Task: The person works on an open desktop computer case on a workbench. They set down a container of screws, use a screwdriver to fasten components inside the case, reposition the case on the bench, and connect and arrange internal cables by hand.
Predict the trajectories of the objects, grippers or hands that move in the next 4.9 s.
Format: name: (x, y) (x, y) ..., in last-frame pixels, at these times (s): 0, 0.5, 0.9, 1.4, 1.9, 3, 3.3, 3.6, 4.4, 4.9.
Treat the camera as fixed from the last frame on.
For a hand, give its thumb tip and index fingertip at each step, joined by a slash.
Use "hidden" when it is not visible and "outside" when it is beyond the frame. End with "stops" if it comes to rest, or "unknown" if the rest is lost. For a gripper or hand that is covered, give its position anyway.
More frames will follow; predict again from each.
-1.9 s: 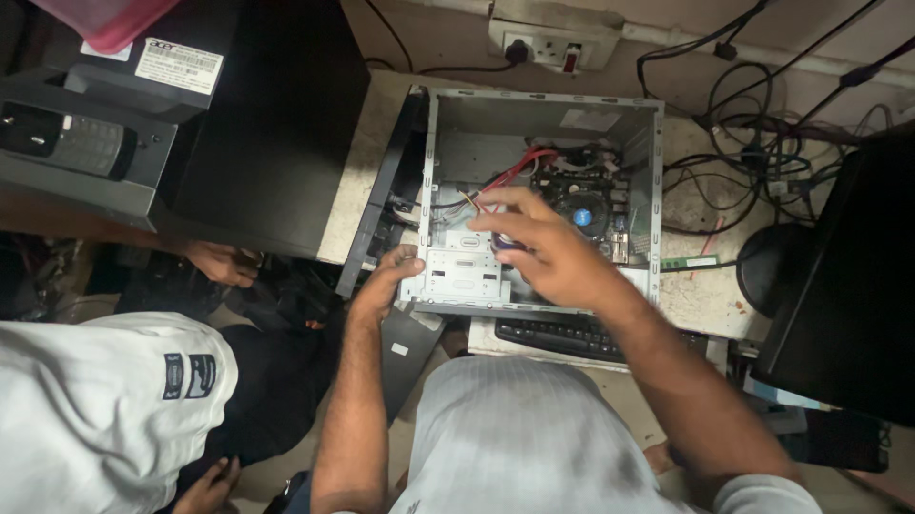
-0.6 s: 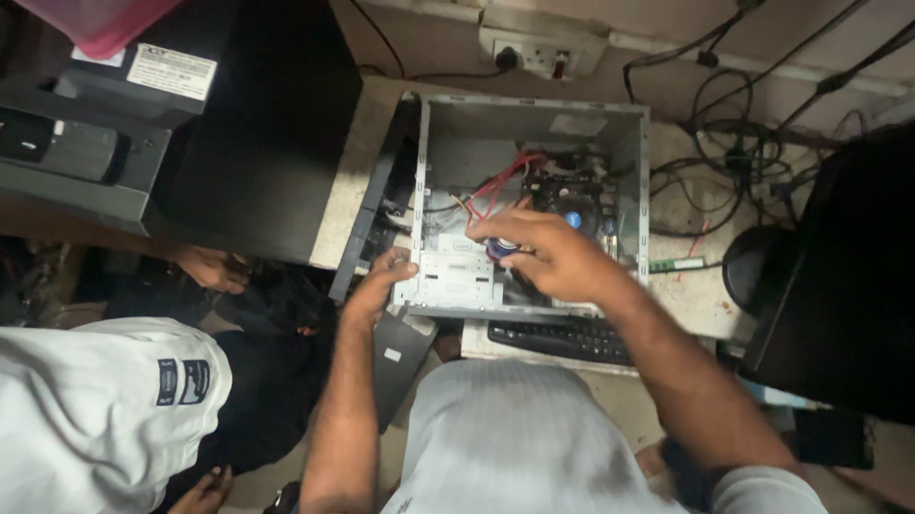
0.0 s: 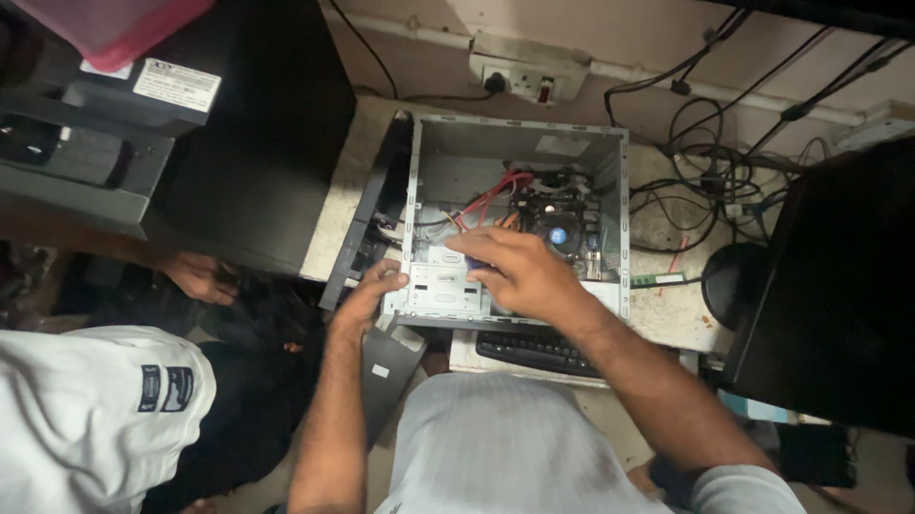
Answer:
purple-handled screwdriver: (478, 263) (635, 218) (697, 236) (678, 237) (660, 239) stops
left hand: (405, 277)/(407, 271) (402, 278)/(407, 268) (403, 276)/(411, 268) (407, 273)/(400, 264) (408, 269)/(405, 270) (403, 259)/(418, 267) (402, 260)/(414, 268) (374, 291)/(382, 291) (377, 285)/(371, 272) (393, 300)/(388, 286)
right hand: (473, 275)/(461, 237) (639, 221)/(674, 189) (689, 232)/(698, 208) (640, 243)/(636, 235) (658, 230)/(653, 209) (616, 257)/(627, 241) (607, 257)/(622, 244) (611, 260)/(630, 245) (483, 336)/(504, 322) (498, 342)/(511, 318)

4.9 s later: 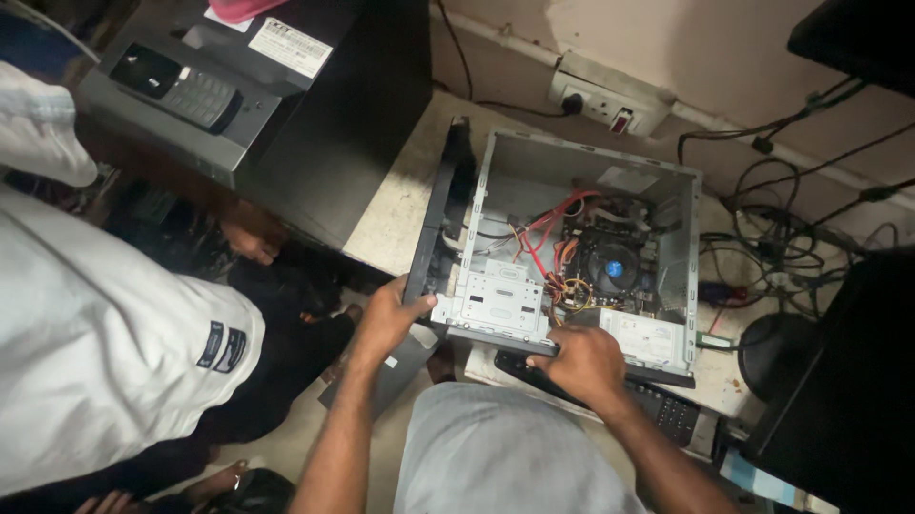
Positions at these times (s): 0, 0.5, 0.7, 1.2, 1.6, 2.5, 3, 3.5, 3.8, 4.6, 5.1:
open desktop computer case: (579, 257) (578, 264) (580, 264) (575, 265) (580, 272) (603, 298) (610, 198) (617, 186) (621, 186) stops
black computer front panel: (440, 217) (444, 227) (451, 230) (441, 239) (434, 240) (411, 296) (432, 203) (439, 188) (440, 189) (443, 184) (443, 201)
left hand: (434, 300)/(430, 285) (442, 323)/(439, 292) (444, 325)/(440, 292) (414, 279)/(442, 283) (429, 291)/(449, 296) (424, 320)/(451, 318) (446, 289)/(433, 261) (463, 268)/(433, 242) (463, 263)/(438, 246) (465, 261)/(442, 247) (465, 273)/(413, 223)
right hand: (530, 365)/(547, 344) (529, 375)/(547, 358) (529, 375)/(548, 363) (518, 373)/(552, 367) (530, 375)/(563, 348) (582, 245)/(604, 230) (565, 113)/(587, 120) (561, 94)/(587, 103) (560, 92)/(583, 99) (458, 162)/(473, 105) (414, 133)/(429, 109)

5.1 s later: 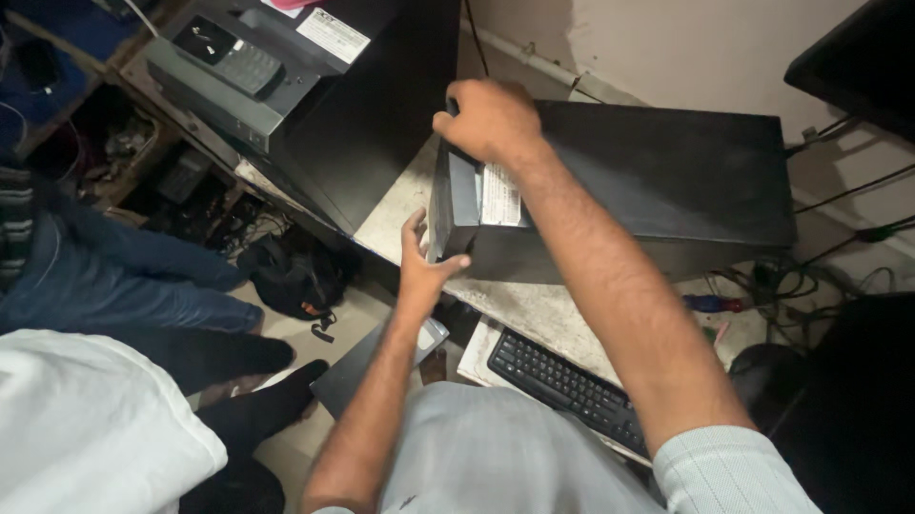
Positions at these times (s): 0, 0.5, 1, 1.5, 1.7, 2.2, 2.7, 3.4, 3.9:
left hand: (468, 262)/(424, 211) (474, 272)/(447, 224) (463, 267)/(447, 233) (456, 260)/(443, 227) (457, 258)/(441, 222) (451, 258)/(444, 224) (439, 237)/(439, 211) (423, 116)/(448, 145) (422, 122)/(437, 154)
right hand: (435, 123)/(451, 104) (422, 126)/(437, 107) (424, 120)/(435, 106) (423, 128)/(440, 107) (424, 126)/(440, 106) (424, 123)/(442, 109) (422, 115)/(441, 104) (408, 119)/(428, 100) (411, 115)/(428, 103)

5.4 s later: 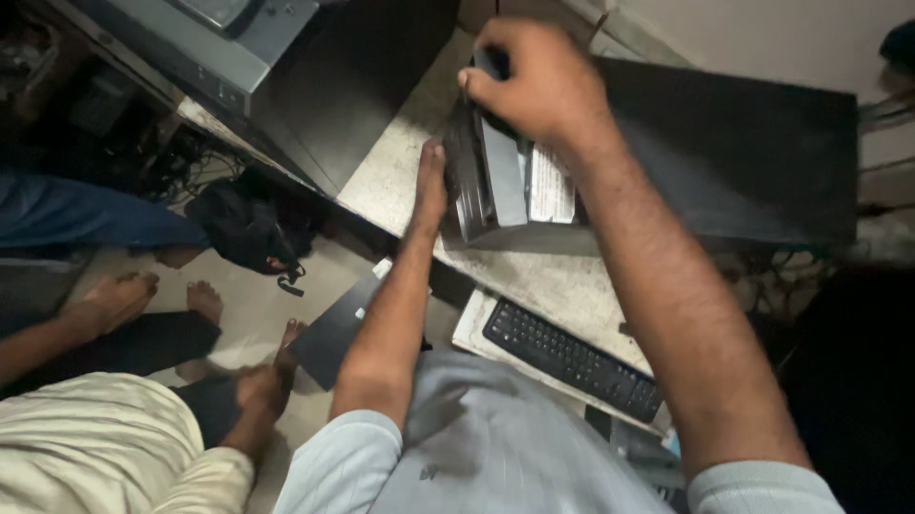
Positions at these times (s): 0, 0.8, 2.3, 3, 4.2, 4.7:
open desktop computer case: (683, 160) (683, 160) (682, 159) (678, 165) (645, 305) (607, 289)
black computer front panel: (486, 168) (491, 166) (498, 169) (495, 167) (483, 284) (475, 253)
left hand: (440, 128)/(453, 117) (452, 171)/(451, 137) (472, 172)/(472, 146) (476, 170)/(485, 164) (462, 281)/(513, 292) (455, 272)/(470, 277)
right hand: (466, 81)/(485, 51) (474, 74)/(490, 47) (493, 63)/(510, 45) (503, 62)/(511, 48) (635, 236)/(670, 236) (585, 351)/(620, 346)

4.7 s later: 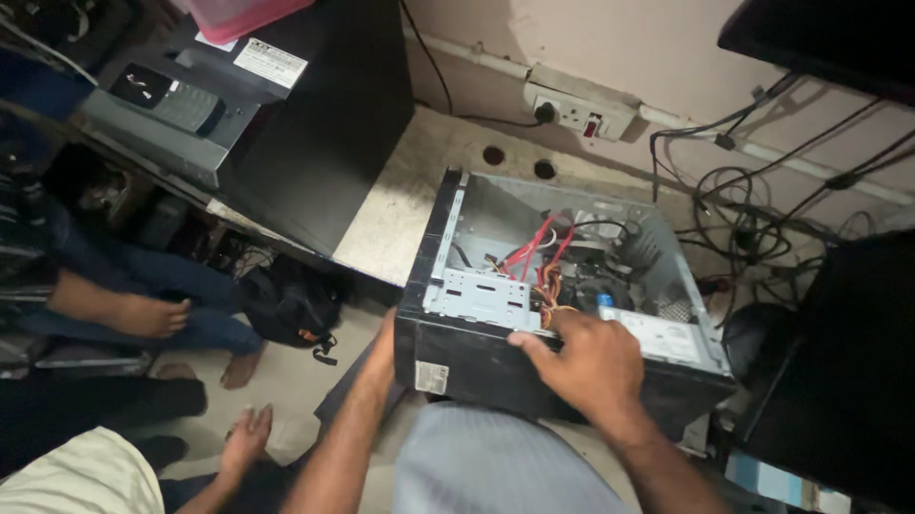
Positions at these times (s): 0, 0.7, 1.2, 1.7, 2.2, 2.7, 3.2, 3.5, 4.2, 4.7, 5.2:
open desktop computer case: (566, 293) (542, 291) (539, 283) (536, 276) (533, 279) (536, 304) (538, 304) (536, 299) (526, 273) (546, 237) (578, 248)
black computer front panel: (426, 274) (420, 272) (423, 267) (419, 271) (420, 277) (417, 296) (415, 293) (414, 290) (423, 272) (436, 216) (439, 215)
left hand: (425, 300)/(443, 304) (450, 233)/(433, 199) (445, 172)/(438, 175) (449, 153)/(455, 175) (457, 179)/(459, 177) (458, 183)/(462, 187) (447, 166)/(461, 184) (444, 161)/(464, 189) (426, 186)/(453, 187) (469, 222)/(448, 198) (466, 229)/(435, 207)
right hand: (516, 339)/(555, 333) (490, 371)/(520, 385) (491, 363)/(515, 379) (487, 369)/(510, 376) (486, 371)/(512, 383) (484, 406)/(503, 399) (483, 406)/(500, 405) (482, 399)/(499, 406) (494, 347)/(511, 367) (494, 310)/(511, 325) (538, 334)/(542, 325)

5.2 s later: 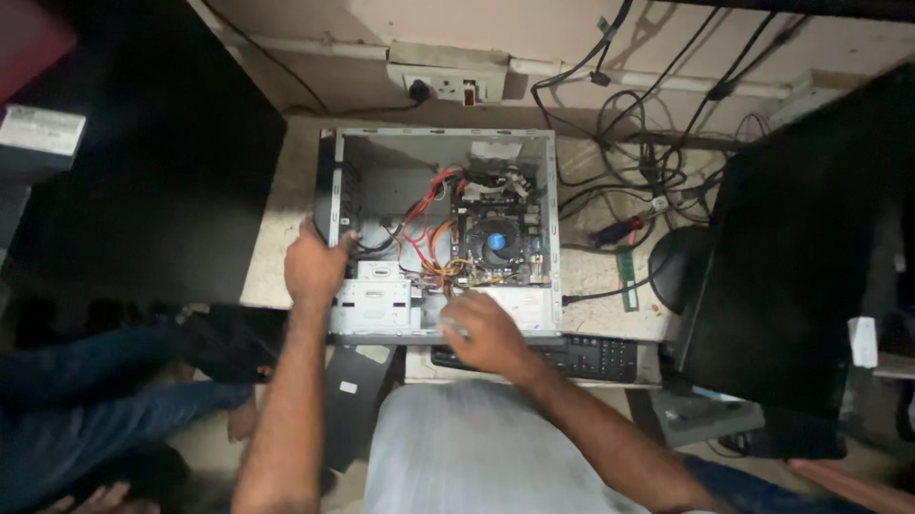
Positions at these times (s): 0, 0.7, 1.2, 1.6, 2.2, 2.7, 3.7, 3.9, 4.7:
bunch of red SATA cables: (426, 200) (436, 188) (439, 186) (426, 205) (420, 203) (419, 210) (429, 197) (431, 194) (423, 183)
left hand: (352, 236)/(315, 222) (463, 216)/(461, 204) (457, 216)/(460, 215) (497, 211)/(497, 212) (496, 179)/(496, 171) (486, 181)/(489, 173) (431, 229)/(431, 225) (432, 222)/(426, 218) (457, 190)/(456, 181)
right hand: (441, 328)/(444, 318) (451, 304)/(458, 300) (456, 296)/(463, 297) (460, 307)/(464, 303) (464, 301)/(468, 299) (466, 297)/(470, 296) (472, 292)/(476, 293) stops

